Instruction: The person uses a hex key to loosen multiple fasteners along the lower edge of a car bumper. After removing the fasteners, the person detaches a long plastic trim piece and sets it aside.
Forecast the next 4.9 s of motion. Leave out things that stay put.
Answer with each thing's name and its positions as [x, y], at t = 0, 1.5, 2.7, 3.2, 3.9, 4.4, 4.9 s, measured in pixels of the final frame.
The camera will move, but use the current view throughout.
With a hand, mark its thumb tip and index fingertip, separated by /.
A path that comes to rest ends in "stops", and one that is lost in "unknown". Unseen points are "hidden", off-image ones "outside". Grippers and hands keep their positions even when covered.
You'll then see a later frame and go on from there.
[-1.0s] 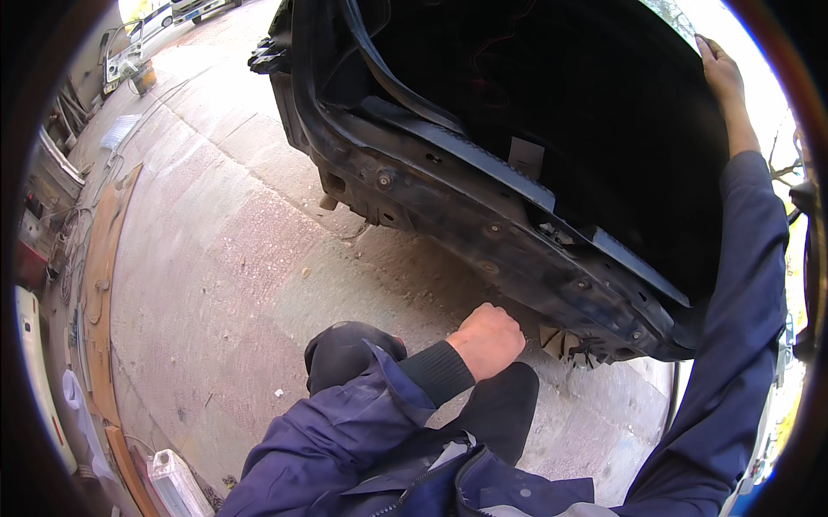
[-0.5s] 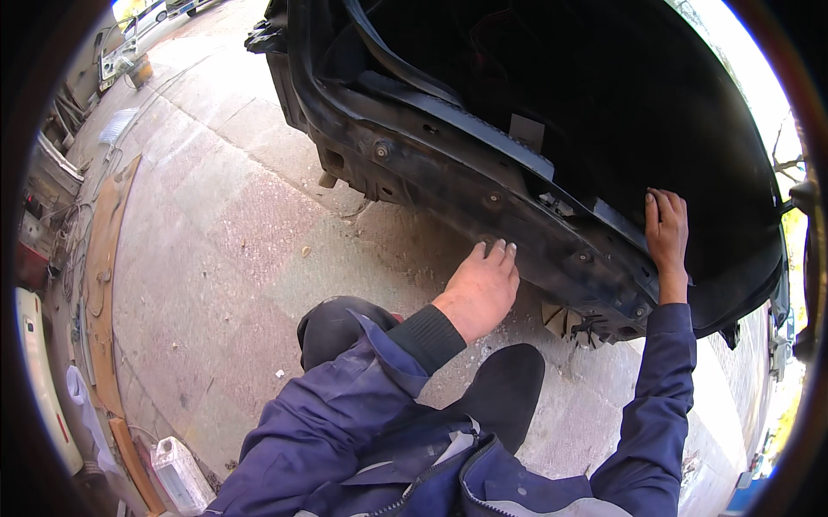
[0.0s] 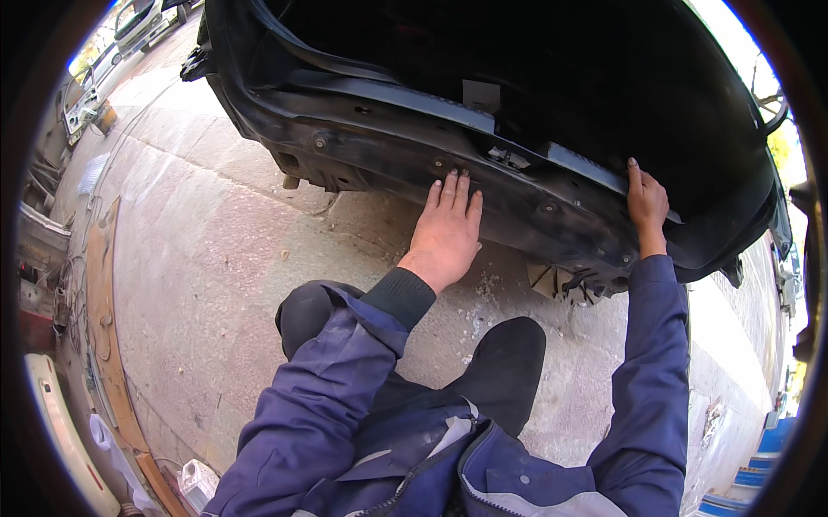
left hand: [475, 240]/[475, 189] [502, 259]/[516, 213] [361, 355]/[356, 312] [315, 393]/[300, 371] [307, 424]/[304, 415] outside [198, 481]/[207, 483]
right hand: [633, 161]/[632, 171] [628, 159]/[629, 170] [624, 163]/[619, 155] unknown

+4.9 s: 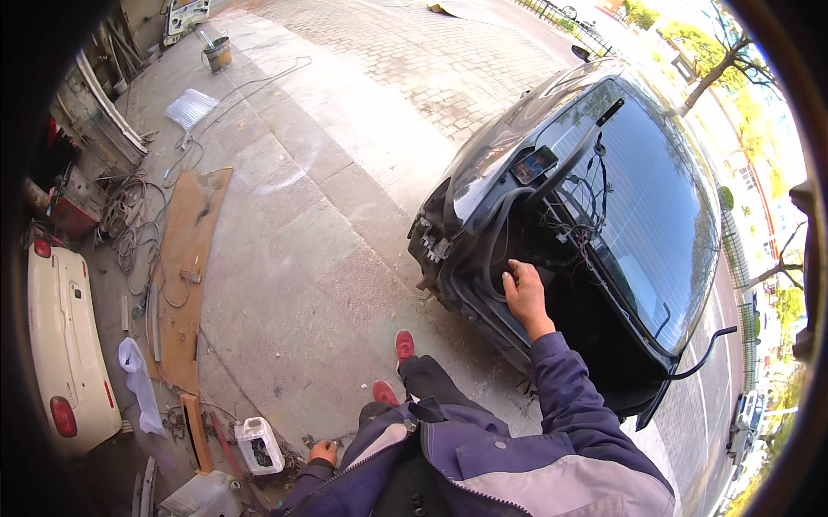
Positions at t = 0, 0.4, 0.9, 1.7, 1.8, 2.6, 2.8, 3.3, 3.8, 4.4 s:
angle grinder with green disc: hidden hidden hidden [142, 306] [142, 306] [142, 306] [142, 306] [142, 306] [147, 303] [124, 294]
left hand: [334, 443]/[330, 444] [301, 416]/[297, 420] [303, 369]/[302, 376] [197, 335]/[200, 344] [202, 345]/[205, 353] [175, 329]/[185, 333] [158, 319]/[167, 324] [157, 286]/[164, 303] [153, 299]/[157, 309] [154, 295]/[160, 303]
right hand: [506, 275]/[510, 262] [504, 186]/[515, 170] [516, 154]/[529, 137] [321, 228]/[329, 232] [299, 218]/[307, 222] [142, 209]/[147, 209] [138, 229]/[141, 229] [142, 280]/[144, 278] [145, 313]/[143, 311] [132, 286]/[132, 287]

